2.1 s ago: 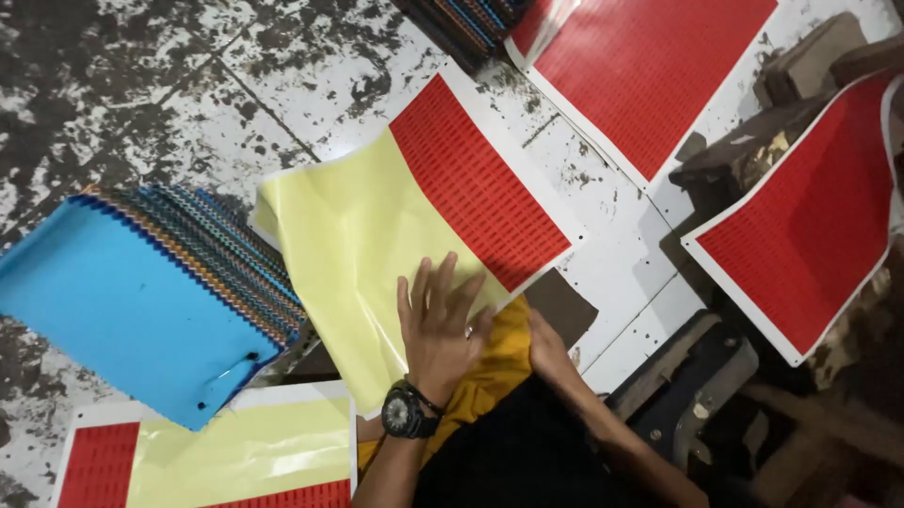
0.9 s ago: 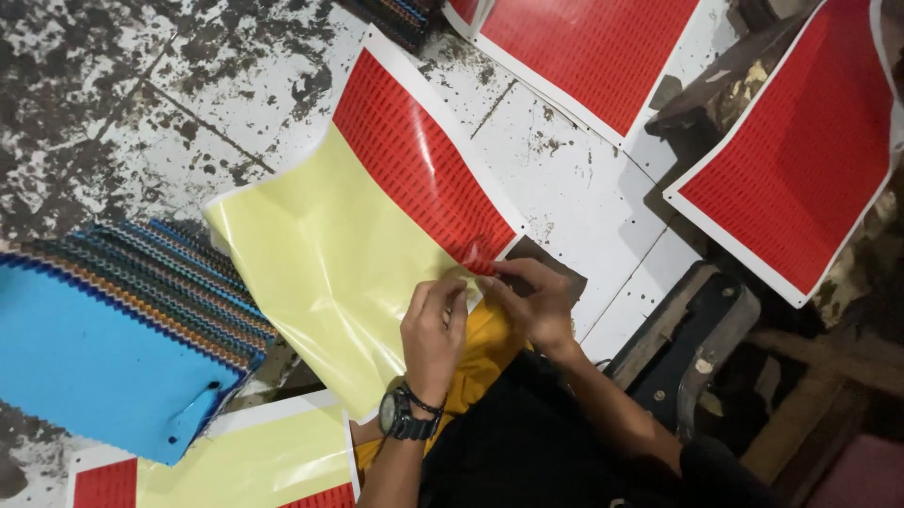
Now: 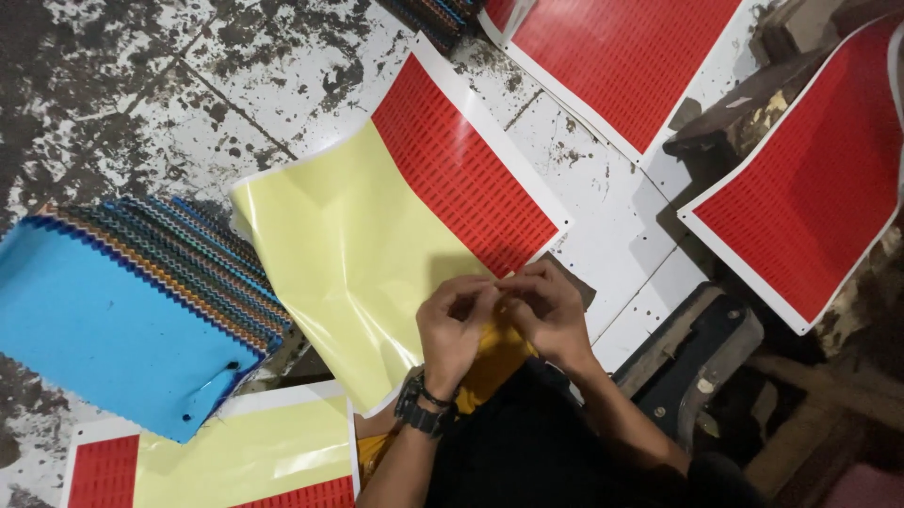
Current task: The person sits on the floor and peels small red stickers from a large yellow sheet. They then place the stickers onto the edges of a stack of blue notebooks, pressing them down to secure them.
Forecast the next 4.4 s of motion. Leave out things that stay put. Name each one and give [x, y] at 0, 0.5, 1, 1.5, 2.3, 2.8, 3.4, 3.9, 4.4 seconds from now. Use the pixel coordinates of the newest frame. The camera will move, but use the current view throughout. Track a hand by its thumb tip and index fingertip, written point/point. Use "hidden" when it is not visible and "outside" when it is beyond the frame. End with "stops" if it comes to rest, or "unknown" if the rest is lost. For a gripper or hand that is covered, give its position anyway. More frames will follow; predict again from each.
small red sticker: hidden [475, 260] [464, 260] [460, 242] [451, 244] [440, 243] [438, 243] [435, 244] [441, 248]
small red sticker: hidden hidden hidden hidden [464, 256] [460, 255] [457, 253] [443, 245] hidden
left hand: [492, 284]/[486, 281] [493, 293]/[469, 258] [483, 285]/[461, 261] [483, 283]/[453, 242] [485, 288]/[445, 243] [474, 283]/[435, 243] [478, 281]/[430, 245] stops
right hand: [506, 299]/[500, 283] [506, 285]/[503, 276] [495, 273]/[503, 256] [489, 270]/[502, 251] [495, 303]/[484, 279] [491, 270]/[507, 244] [491, 265]/[500, 256] [493, 262]/[505, 239] [484, 260]/[499, 245]

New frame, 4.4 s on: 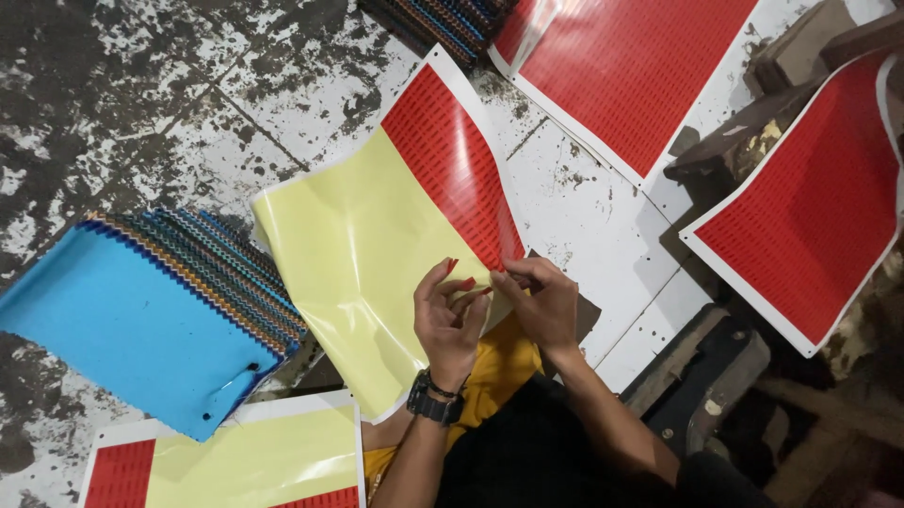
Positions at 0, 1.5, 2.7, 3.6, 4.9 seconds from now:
small red sticker: [449, 262] [454, 267] [426, 268] [407, 263] [53, 477]
left hand: [487, 299]/[440, 264] [481, 295]/[446, 270] [433, 371]/[421, 270] [408, 304]/[406, 264] outside/[174, 477]
right hand: [490, 276]/[504, 262] [494, 274]/[494, 270] [479, 275]/[492, 260] [489, 365]/[479, 356] [218, 456]/[202, 454]

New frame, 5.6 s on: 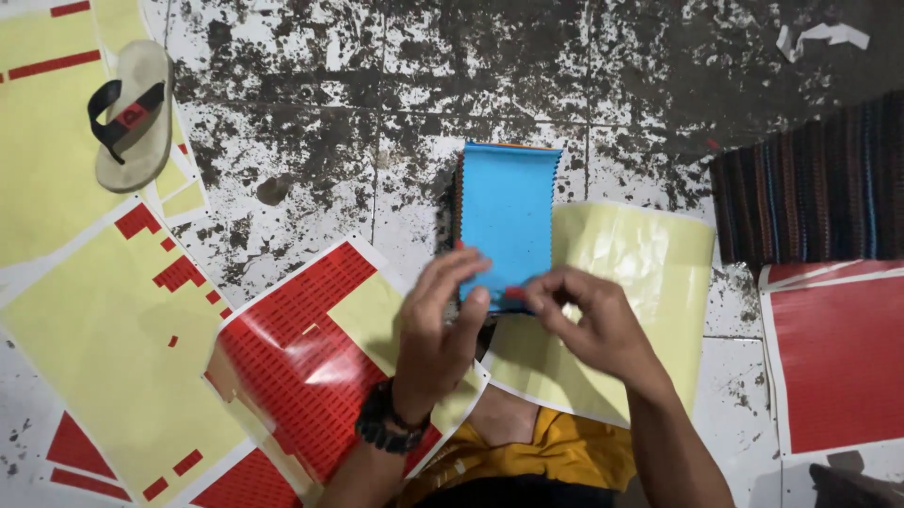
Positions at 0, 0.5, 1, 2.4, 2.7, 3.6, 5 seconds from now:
small red sticker: [514, 294] [477, 157] [478, 150] hidden hidden hidden hidden
small red sticker: [459, 246] hidden hidden [476, 157] [479, 152] hidden hidden
small red sticker: hidden hidden hidden hidden hidden [445, 139] [487, 152]
left hand: [481, 289]/[493, 270] [465, 184]/[468, 170] [457, 177]/[475, 156] [445, 170]/[468, 131] [437, 167]/[463, 153] [422, 166]/[443, 126] [451, 167]/[484, 156]
right hand: [528, 301]/[525, 299] [494, 164]/[491, 165] [495, 160]/[494, 160] [493, 169]/[489, 165] [494, 166]/[494, 164] [506, 152]/[507, 163] [506, 156]/[507, 125]

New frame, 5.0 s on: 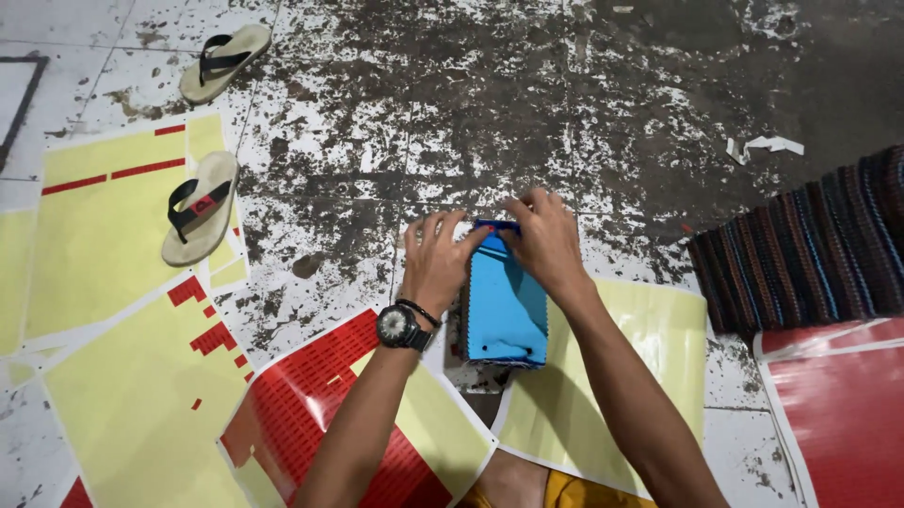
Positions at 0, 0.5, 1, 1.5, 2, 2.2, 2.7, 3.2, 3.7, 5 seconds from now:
small red sticker: hidden hidden hidden hidden hidden hidden hidden [434, 268] [468, 275] hidden
small red sticker: hidden [444, 226] [483, 242] [486, 241] [486, 229] [486, 228] hidden hidden hidden hidden
small red sticker: hidden hidden hidden hidden hidden hidden hidden [446, 252] [481, 259] hidden
left hand: [459, 239]/[486, 231] [431, 233]/[441, 200] [459, 237]/[473, 204] [454, 234]/[477, 213] [447, 240]/[469, 236] [452, 235]/[475, 232] [462, 234]/[479, 233] [463, 215]/[468, 207] [497, 215]/[493, 208] [461, 235]/[483, 232]
right hand: [504, 233]/[504, 209] [497, 230]/[508, 242] [497, 252]/[493, 250] [496, 248]/[497, 248] [495, 237]/[493, 236] [496, 236]/[496, 236] [505, 235]/[500, 221] [495, 272]/[492, 256] [488, 263]/[484, 263] [506, 233]/[504, 224]

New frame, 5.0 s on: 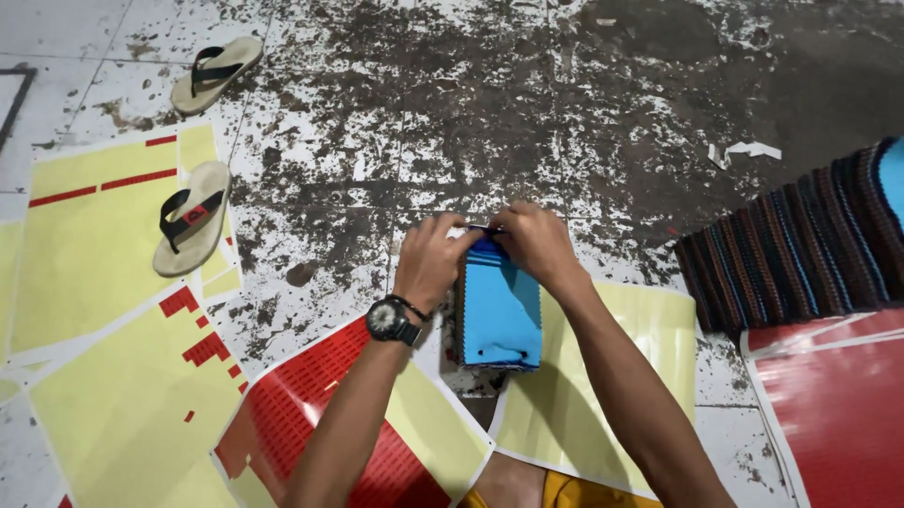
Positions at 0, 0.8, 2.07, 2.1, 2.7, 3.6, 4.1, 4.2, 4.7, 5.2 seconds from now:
small red sticker: hidden [465, 268] [481, 235] [481, 235] hidden hidden hidden hidden hidden hidden
left hand: [454, 238]/[476, 235] [473, 205]/[491, 200] [454, 236]/[458, 232] [454, 238]/[459, 235] [476, 253]/[479, 239] [471, 231]/[489, 232] [460, 219]/[484, 228] [457, 215]/[482, 228] [463, 255]/[482, 248] [631, 404]/[647, 405]
right hand: [498, 237]/[496, 228] [478, 268]/[470, 262] [490, 244]/[490, 244] [490, 243]/[490, 243] [494, 242]/[498, 226] [498, 295]/[493, 246] [505, 270]/[498, 240] [508, 262]/[501, 242] [493, 382]/[491, 357] [683, 433]/[683, 419]

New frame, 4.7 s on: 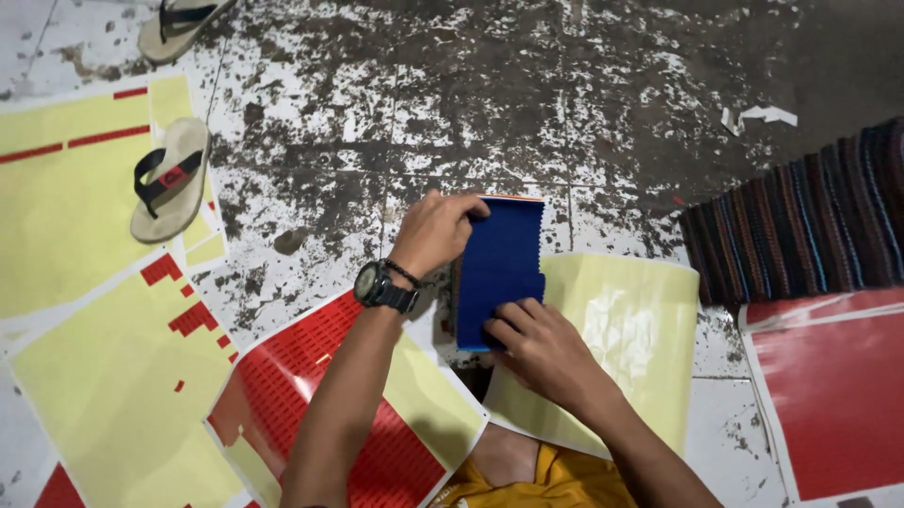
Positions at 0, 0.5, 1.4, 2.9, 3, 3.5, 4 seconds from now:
yellow backing sheet with red stickers: [605, 353] [605, 353] [603, 341] [598, 334] [598, 335] [587, 335] [599, 338]
small red sticker: hidden hidden hidden [671, 391] [675, 390] [663, 366] [683, 368]
small red sticker: hidden hidden hidden [678, 419] [678, 420] [671, 385] [684, 373]
small red sticker: hidden hidden hidden hidden hidden [669, 405] [688, 407]
left hand: [464, 225]/[484, 217] [635, 382]/[650, 383] [655, 432]/[666, 399] [672, 417]/[664, 392] [679, 419]/[667, 389] [675, 394]/[654, 367] [684, 416]/[674, 366]
right hand: [492, 356]/[491, 332] [681, 408]/[683, 395] [669, 428]/[688, 428] [672, 422]/[681, 418] [668, 430]/[679, 423] [666, 408]/[679, 410] [679, 416]/[689, 412]

